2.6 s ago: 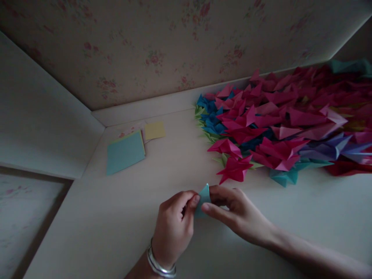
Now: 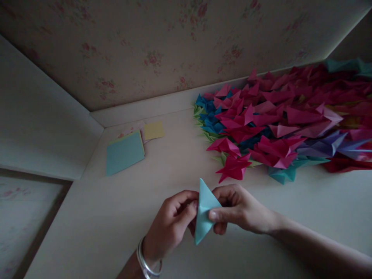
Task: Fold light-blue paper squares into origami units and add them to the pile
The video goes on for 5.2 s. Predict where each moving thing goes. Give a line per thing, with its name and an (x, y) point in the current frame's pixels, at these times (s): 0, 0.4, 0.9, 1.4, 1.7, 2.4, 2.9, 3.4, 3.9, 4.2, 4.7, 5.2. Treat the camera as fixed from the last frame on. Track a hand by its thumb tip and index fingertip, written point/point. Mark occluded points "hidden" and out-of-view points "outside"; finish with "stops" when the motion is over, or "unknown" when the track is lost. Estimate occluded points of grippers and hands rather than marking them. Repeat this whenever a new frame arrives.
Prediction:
light-blue origami boat: (205, 212) (202, 199) (203, 196) (208, 203) (204, 206) (206, 199) (206, 197) (205, 194) (202, 197) (202, 197) (203, 204) (203, 203)
left hand: (201, 201)/(208, 204) (200, 203)/(202, 188) (196, 202)/(201, 187) (202, 209)/(208, 188) (197, 197)/(198, 188) (203, 207)/(202, 192) (200, 204)/(203, 192) (197, 197)/(199, 191) (198, 195)/(201, 182) (198, 198)/(202, 181) (198, 195)/(204, 182) (196, 197)/(202, 184)
right hand: (208, 219)/(206, 219) (207, 194)/(211, 180) (214, 198)/(204, 190) (223, 200)/(208, 193) (215, 207)/(202, 199) (214, 196)/(208, 190) (216, 200)/(208, 193) (214, 194)/(209, 194) (207, 196)/(205, 195) (207, 195)/(206, 197) (206, 195)/(202, 197) (206, 197)/(198, 197)

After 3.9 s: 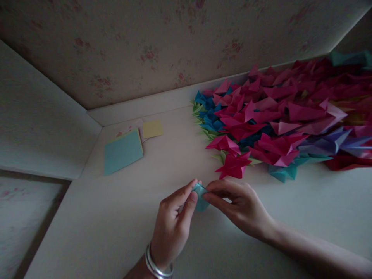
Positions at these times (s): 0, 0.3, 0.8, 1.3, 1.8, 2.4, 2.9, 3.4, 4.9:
light-blue origami boat: (201, 197) (201, 196) (202, 203) (202, 202) (201, 213) (204, 195) (201, 200) (206, 205) (206, 213)
left hand: (196, 195)/(200, 181) (197, 197)/(201, 180) (197, 194)/(203, 181) (195, 196)/(201, 183) (197, 194)/(198, 183) (205, 204)/(210, 217) (198, 198)/(203, 202) (202, 201)/(206, 197) (196, 205)/(206, 196)
right hand: (205, 195)/(204, 194) (206, 195)/(205, 196) (204, 194)/(201, 196) (205, 196)/(197, 196) (203, 198)/(196, 193) (213, 189)/(215, 204) (211, 198)/(207, 213) (211, 196)/(203, 198) (218, 199)/(215, 199)

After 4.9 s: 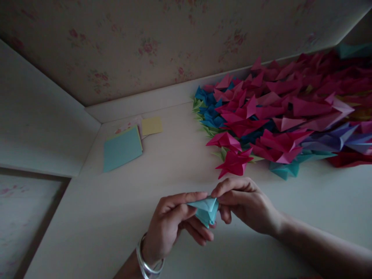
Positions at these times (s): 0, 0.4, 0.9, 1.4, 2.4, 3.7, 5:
light-blue origami boat: (206, 211) (210, 208) (201, 192) (204, 197) (198, 188) (203, 189) (203, 186)
left hand: (196, 203)/(206, 194) (198, 205)/(204, 203) (198, 191)/(197, 180) (196, 196)/(200, 198) (196, 189)/(200, 182) (201, 190)/(206, 188) (193, 185)/(196, 191)
right hand: (218, 196)/(215, 197) (223, 194)/(217, 194) (210, 192)/(206, 185) (207, 197)/(203, 190) (208, 204)/(199, 196) (203, 191)/(203, 207) (212, 180)/(208, 187)

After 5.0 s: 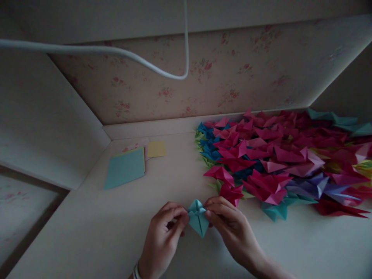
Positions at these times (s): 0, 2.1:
light-blue origami boat: (198, 217) (208, 191)
left hand: (188, 215)/(190, 222) (196, 197)/(192, 201)
right hand: (206, 212)/(202, 219) (225, 193)/(219, 202)

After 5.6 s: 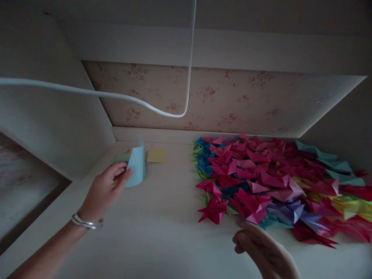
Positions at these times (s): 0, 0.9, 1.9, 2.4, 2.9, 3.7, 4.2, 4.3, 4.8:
light-blue paper sheet: (136, 166) (190, 217) (183, 213) (180, 228) (182, 232) (184, 231) (185, 226) (187, 228) (186, 230)
left hand: (131, 170)/(129, 168) (160, 213)/(167, 207) (167, 214)/(163, 200) (174, 225)/(181, 213) (174, 224)/(182, 211) (174, 226)/(183, 211) (172, 226)/(180, 209) (173, 228)/(181, 210) (173, 229)/(182, 212)

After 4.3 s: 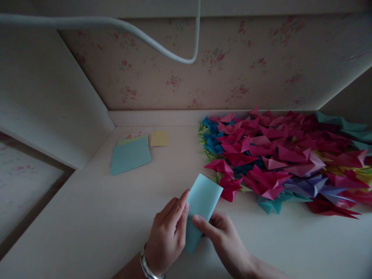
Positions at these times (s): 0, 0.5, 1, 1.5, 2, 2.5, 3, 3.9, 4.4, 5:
light-blue paper sheet: (201, 208) (201, 210) (196, 204) (198, 207) (196, 204) (196, 204) (198, 206) (201, 212) (198, 204) (202, 197)
left hand: (185, 208)/(193, 190) (186, 209)/(194, 192) (181, 204)/(187, 189) (184, 206)/(190, 189) (181, 204)/(185, 188) (182, 203)/(187, 187) (183, 204)/(187, 190) (188, 208)/(193, 193) (184, 202)/(186, 191) (193, 214)/(198, 217)
right hand: (193, 216)/(189, 228) (220, 186)/(216, 196) (188, 223)/(185, 232) (205, 198)/(203, 215) (193, 214)/(190, 228) (195, 213)/(195, 234) (218, 189)/(209, 196) (220, 187)/(216, 199) (200, 205)/(202, 225) (214, 206)/(211, 212)

